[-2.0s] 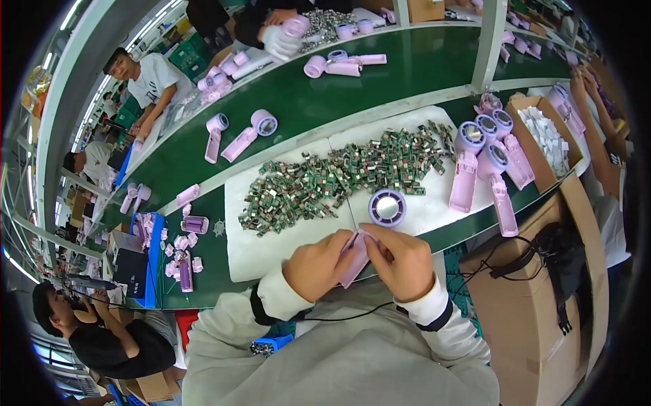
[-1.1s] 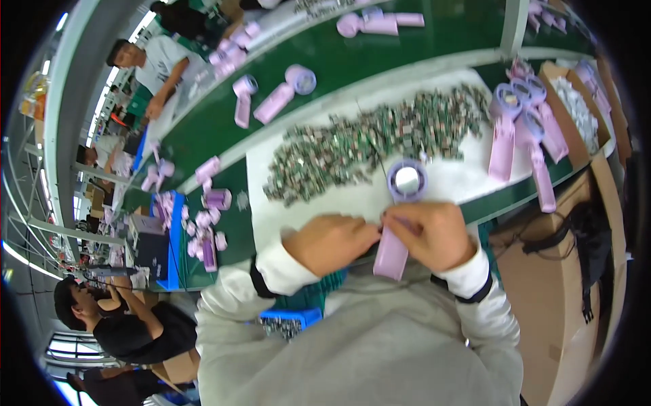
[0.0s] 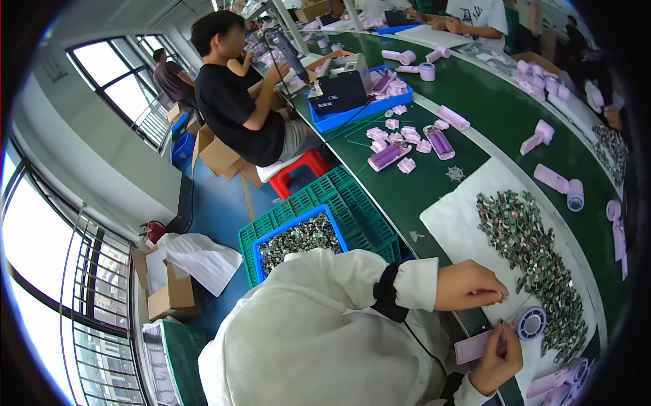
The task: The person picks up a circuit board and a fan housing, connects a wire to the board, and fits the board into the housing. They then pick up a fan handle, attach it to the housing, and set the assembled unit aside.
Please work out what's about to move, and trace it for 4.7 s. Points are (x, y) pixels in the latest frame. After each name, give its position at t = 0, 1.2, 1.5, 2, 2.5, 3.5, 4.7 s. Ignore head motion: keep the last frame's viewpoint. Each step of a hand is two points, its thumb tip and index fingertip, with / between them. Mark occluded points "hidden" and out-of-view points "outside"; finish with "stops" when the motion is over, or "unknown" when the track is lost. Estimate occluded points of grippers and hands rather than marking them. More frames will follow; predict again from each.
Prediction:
pink and purple fan housing: (503, 335) (499, 338) (500, 340) (493, 327) (495, 332) (497, 329) (491, 326)
small green circuit board: (503, 298) (497, 322) (497, 327) (506, 320) (507, 332) (499, 315) (505, 336)
left hand: (492, 306)/(498, 304) (484, 325)/(501, 321) (484, 326)/(501, 320) (473, 314)/(489, 314) (479, 319)/(497, 319) (473, 307)/(488, 304) (476, 315)/(493, 317)
right hand: (501, 328)/(507, 322) (493, 333)/(497, 331) (492, 338)/(499, 335) (487, 332)/(497, 330) (486, 340)/(494, 337) (473, 336)/(487, 323) (485, 340)/(496, 338)

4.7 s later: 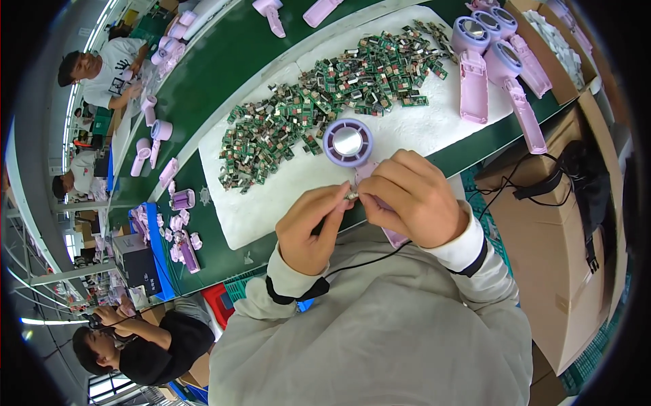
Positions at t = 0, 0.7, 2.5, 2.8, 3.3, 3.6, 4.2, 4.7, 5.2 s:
pink and purple fan housing: (365, 178) (364, 176) (255, 6) stops
pink and purple fan housing: (270, 12) (270, 12) (341, 15) (386, 168) (374, 170) (380, 170) (389, 173) (387, 184) (391, 186)
small green circuit board: (352, 194) (348, 194) hidden (237, 22) (237, 22) (237, 22) (237, 22) (237, 22) hidden
small green circuit board: hidden hidden hidden hidden hidden hidden (309, 145) (345, 174) (356, 179)
left hand: (339, 205)/(345, 184) (333, 213)/(335, 184) (313, 36)/(317, 29) (364, 198)/(359, 182) (352, 176)/(339, 173) (338, 186)/(325, 175) (317, 156)/(317, 140) (340, 189)/(346, 161) (345, 191)/(355, 161)
right hand: (373, 197)/(369, 187) (362, 205)/(363, 198) (416, 146)/(420, 141) (388, 177)/(390, 164) (369, 174)/(364, 164) (366, 172)/(366, 163) (375, 183)/(375, 174) (370, 185)/(371, 176) (374, 191)/(376, 180)

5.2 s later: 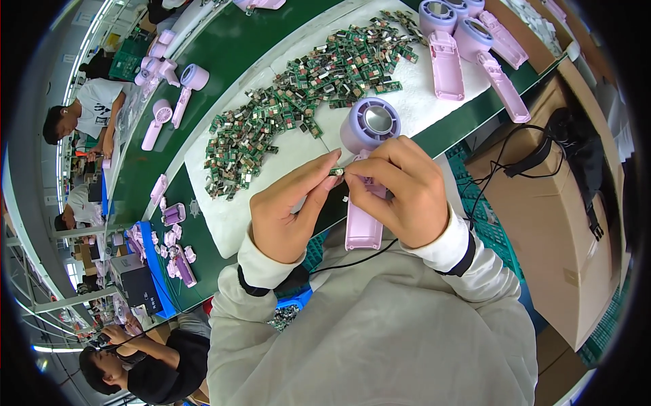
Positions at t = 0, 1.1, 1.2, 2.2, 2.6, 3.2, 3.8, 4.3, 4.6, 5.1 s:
pink and purple fan housing: (367, 171) (355, 173) (354, 175) (370, 166) (372, 165) (362, 175) outside outside stops
pink and purple fan housing: (189, 91) (189, 91) (189, 91) (189, 91) (189, 91) (189, 91) (189, 91) (189, 91) outside (343, 160)
small green circuit board: (337, 173) (326, 167) (328, 169) (344, 172) (347, 172) (340, 178) outside outside stops
left hand: (328, 186)/(334, 155) (322, 183)/(326, 157) (323, 184)/(328, 158) (334, 183)/(338, 159) (336, 187)/(342, 162) (339, 202)/(332, 161) (265, 3)/outside (241, 24)/(230, 12) (254, 44)/(242, 34) (341, 198)/(323, 159)
right hand: (356, 182)/(356, 171) (355, 200)/(341, 187) (354, 201)/(341, 189) (369, 177)/(368, 165) (372, 177)/(368, 165) (357, 189)/(359, 177) (380, 145)/(376, 130) (351, 158)/(358, 149) (355, 157)/(361, 149) (344, 193)/(336, 163)

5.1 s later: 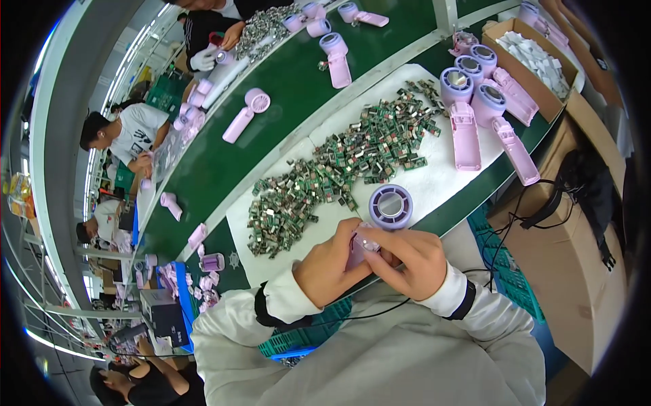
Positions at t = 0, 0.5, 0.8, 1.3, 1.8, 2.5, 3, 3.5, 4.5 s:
pink and purple fan housing: (373, 229) (364, 228) (369, 239) (377, 242) (377, 243) (384, 238) (384, 239) (385, 242) (380, 252)
small green circuit board: hidden hidden hidden hidden (327, 186) (327, 218) (314, 225) (312, 248) (353, 260)
left hand: (370, 262)/(356, 227) (349, 243)/(349, 227) (357, 251)/(345, 248) (340, 239)/(330, 235) (329, 195)/(322, 180) (319, 228)/(321, 210) (317, 237)/(314, 223) (316, 255)/(311, 234) (343, 271)/(348, 251)
right hand: (373, 259)/(368, 235) (374, 238)/(363, 215) (368, 246)/(359, 232) (370, 250)/(369, 244) (372, 254)/(370, 248) (378, 251)/(373, 242) (377, 247)/(375, 240) (375, 252)/(373, 243) (371, 264)/(367, 256)

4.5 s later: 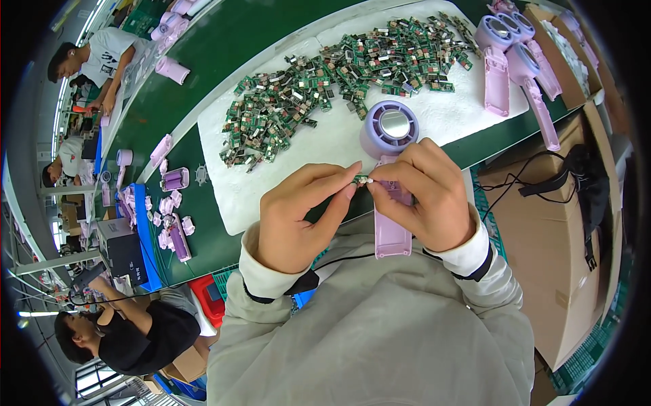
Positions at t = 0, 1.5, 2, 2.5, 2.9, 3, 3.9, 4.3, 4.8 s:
pink and purple fan housing: (392, 176) (390, 169) (390, 170) (380, 159) (373, 161) (375, 160) (384, 156) (385, 157) (386, 165)
small green circuit board: (361, 180) (366, 177) (363, 176) (357, 162) (347, 156) (348, 153) (358, 164) (360, 166) (372, 165)
left hand: (345, 192)/(357, 166) (358, 191)/(368, 165) (355, 186)/(363, 161) (349, 175)/(353, 152) (342, 166)/(346, 144) (342, 165)/(346, 144) (349, 176)/(356, 152) (353, 180)/(360, 156) (358, 185)/(367, 163)
right hand: (380, 188)/(381, 176) (387, 188)/(386, 174) (393, 191)/(389, 180) (384, 188)/(378, 174) (372, 187)/(365, 172) (371, 185)/(367, 171) (381, 169)/(383, 160) (383, 168)/(382, 157) (383, 181)/(383, 169)

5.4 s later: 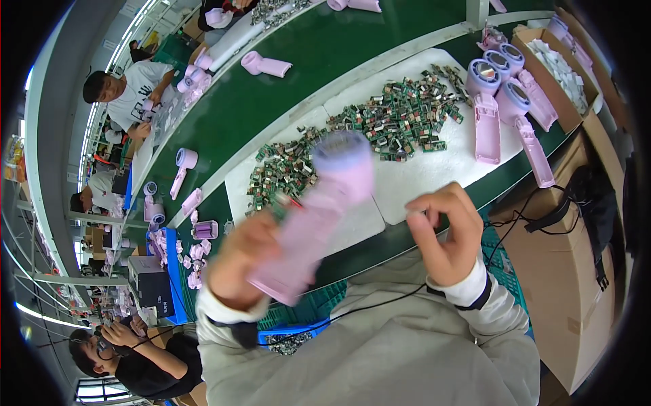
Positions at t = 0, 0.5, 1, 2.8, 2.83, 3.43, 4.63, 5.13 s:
pink and purple fan housing: (315, 213) (212, 92) (289, 84) stops
pink and purple fan housing: (264, 65) (264, 65) (264, 65) (374, 210) (373, 211) (375, 213) (381, 222) (377, 218)
small green circuit board: hidden hidden hidden (323, 189) (320, 188) (299, 187) (343, 232) (338, 234)
left hand: (262, 239)/(297, 199) (216, 94)/(222, 95) (298, 54)/(281, 51) (322, 206)/(326, 185) (316, 202)/(320, 181) (312, 194)/(307, 178) (350, 240)/(354, 225) (352, 240)/(351, 227)
right hand: (404, 220)/(409, 204) (406, 185)/(407, 172) (397, 195)/(402, 190) (376, 233)/(376, 224) (377, 233)/(376, 225) (373, 229)/(376, 224) (372, 247)/(371, 239) (372, 237)/(370, 228)

